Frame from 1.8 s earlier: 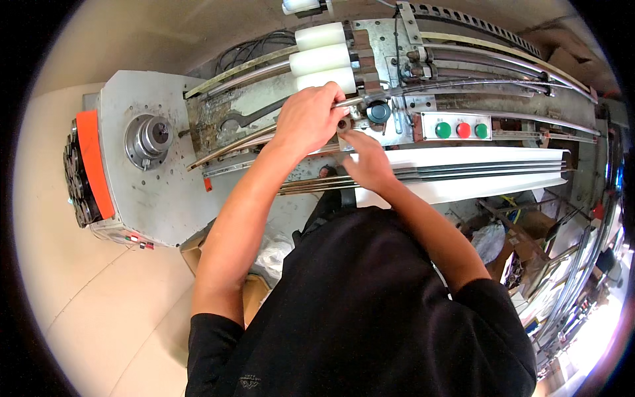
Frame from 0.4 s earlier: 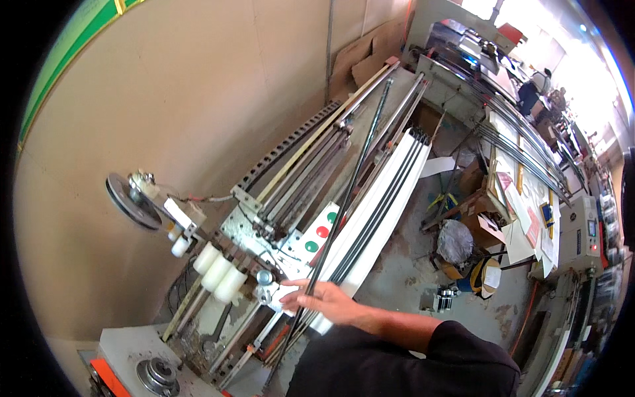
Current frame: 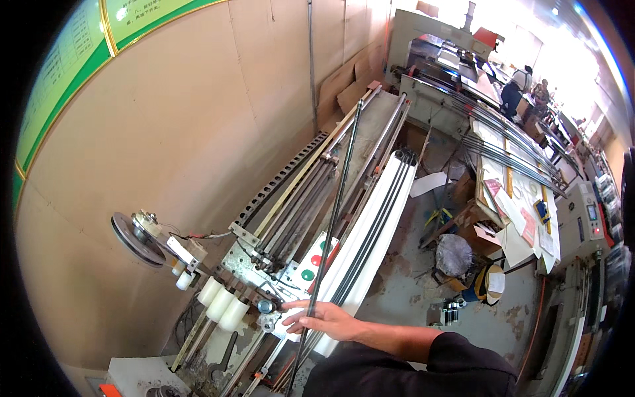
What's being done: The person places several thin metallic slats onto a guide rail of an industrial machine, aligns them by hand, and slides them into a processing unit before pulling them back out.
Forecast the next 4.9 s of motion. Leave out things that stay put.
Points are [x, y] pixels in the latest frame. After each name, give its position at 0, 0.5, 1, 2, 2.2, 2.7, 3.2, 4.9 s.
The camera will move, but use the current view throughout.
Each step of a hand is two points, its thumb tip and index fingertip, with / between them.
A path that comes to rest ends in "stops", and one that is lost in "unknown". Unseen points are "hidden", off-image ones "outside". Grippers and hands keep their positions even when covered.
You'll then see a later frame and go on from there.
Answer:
long black-coated metal rod: [328, 236] [362, 288] [366, 273] [382, 247] [396, 191] stops
left hand: outside outside [313, 369]/[307, 368] [321, 361]/[316, 355] [358, 249]/[357, 249] [372, 188]/[365, 190] stops
right hand: [300, 319]/[283, 304] [370, 247]/[373, 247] [380, 234]/[381, 234] [413, 209]/[411, 209] [411, 199]/[408, 200] [383, 186]/[382, 189] [380, 189]/[384, 192] [381, 190]/[383, 187]

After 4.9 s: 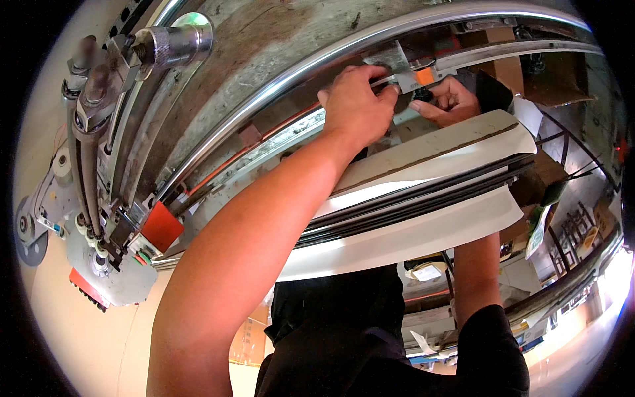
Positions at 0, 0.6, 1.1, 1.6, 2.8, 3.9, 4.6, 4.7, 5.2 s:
long black-coated metal rod: hidden hidden hidden hidden [205, 247] [96, 255] [94, 241] stops
metal stop block with orange tab and black knob: [420, 78] [420, 78] [421, 77] [407, 95] hidden hidden hidden hidden hidden
left hand: [393, 88]/[377, 73] [393, 90]/[380, 77] [395, 88]/[381, 74] [239, 230]/[230, 191] [174, 250]/[176, 251] [106, 263]/[104, 259] [99, 244]/[96, 239] [97, 240]/[93, 235] [96, 245]/[97, 243]
right hand: [413, 101]/[427, 98] [419, 101]/[415, 96] [418, 94]/[411, 98] [457, 176]/[451, 171] [201, 257]/[198, 254] [106, 262]/[99, 257] [103, 240]/[97, 237] stops

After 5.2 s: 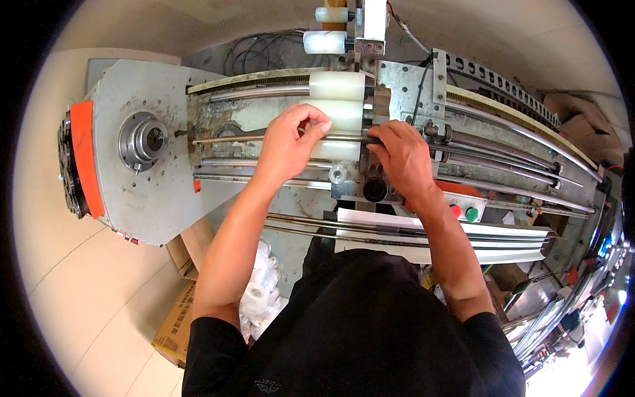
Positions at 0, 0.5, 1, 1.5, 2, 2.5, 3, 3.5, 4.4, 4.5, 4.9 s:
long black-coated metal rod: [409, 143] [404, 145] [405, 151] [404, 152] [404, 153] [403, 150] [406, 150] [407, 152] [413, 140] [415, 138] [429, 146]
left hand: [327, 127]/[322, 127] [322, 143]/[321, 149] [325, 156]/[326, 159] [329, 149]/[334, 160] [329, 162]/[331, 158] [325, 155]/[325, 145] [332, 154]/[330, 112] [322, 152]/[333, 111] [337, 141]/[335, 129] [341, 146]/[338, 129] [315, 158]/[331, 125]
right hand: [373, 147]/[374, 134] [375, 150]/[374, 137] [373, 156]/[372, 142] [373, 155]/[373, 142] [374, 158]/[373, 144] [376, 155]/[376, 142] [375, 154]/[374, 141] [377, 153]/[379, 140] [393, 143]/[394, 133] [395, 140]/[395, 132] [398, 145]/[399, 135]

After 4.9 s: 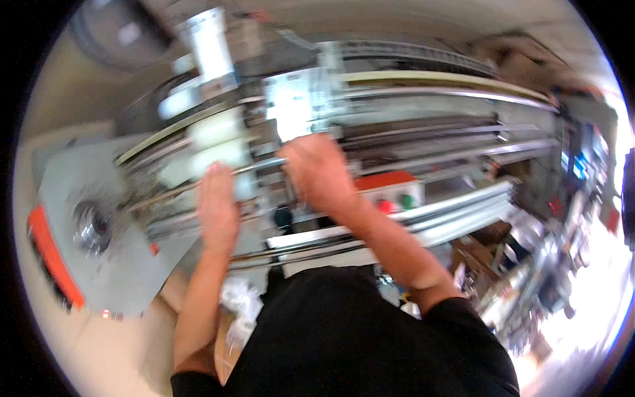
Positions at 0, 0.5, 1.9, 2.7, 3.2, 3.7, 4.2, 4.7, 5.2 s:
long black-coated metal rod: [332, 151] [321, 161] [277, 146] [321, 154] [309, 159] [310, 148] [278, 160] [239, 170] [210, 178]
left hand: [231, 200]/[229, 167] [234, 201]/[231, 175] [206, 211]/[198, 184] [199, 211]/[198, 184] [185, 217]/[157, 192] [163, 211]/[148, 186] [144, 216]/[134, 197] [137, 218]/[126, 201] [134, 221]/[122, 205]
right hand: [295, 164]/[291, 155] [507, 117]/[499, 115] [486, 114]/[474, 119] [364, 224]/[373, 187] [408, 129]/[423, 102] [401, 134]/[413, 107] [359, 147]/[371, 115] [301, 176]/[312, 137] [247, 192]/[256, 155]

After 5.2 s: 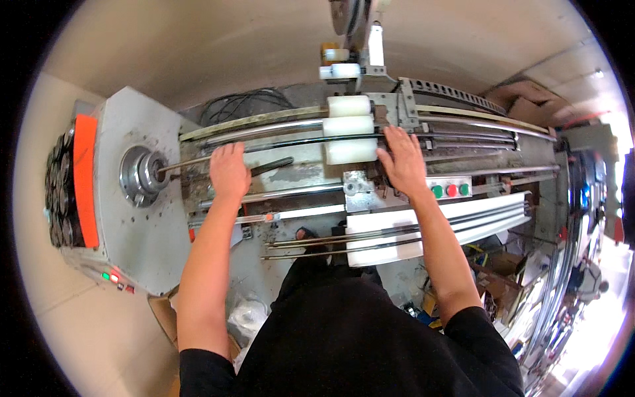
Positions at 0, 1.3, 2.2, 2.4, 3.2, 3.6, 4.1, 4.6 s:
long black-coated metal rod: [352, 137] [313, 141] [245, 156] [247, 154] [210, 166] [213, 164] [220, 161] [242, 154]
left hand: [243, 169]/[240, 149] [199, 182]/[192, 160] [168, 189]/[161, 170] [163, 191]/[156, 172] [150, 194]/[144, 177] [153, 194]/[146, 176] [157, 194]/[150, 174] [164, 191]/[157, 171]
right hand: [379, 150]/[387, 129] [264, 169]/[275, 143] [210, 178]/[219, 155] unknown

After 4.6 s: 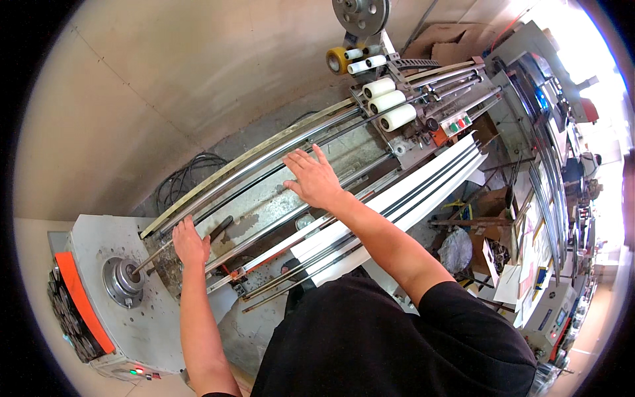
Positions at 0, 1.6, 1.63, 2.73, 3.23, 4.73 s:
long black-coated metal rod: [303, 152] [397, 107] [398, 106] [429, 94] [423, 95] [419, 100]
left hand: [206, 238]/[189, 216] [290, 181]/[278, 157] [292, 179]/[281, 156] [349, 148]/[345, 119] [376, 106]/[363, 91] [382, 110]/[362, 102]
right hand: [286, 183]/[286, 158] [410, 110]/[410, 95] [411, 110]/[411, 95] [445, 97]/[443, 83] [457, 93]/[453, 81] [427, 145]/[422, 141]

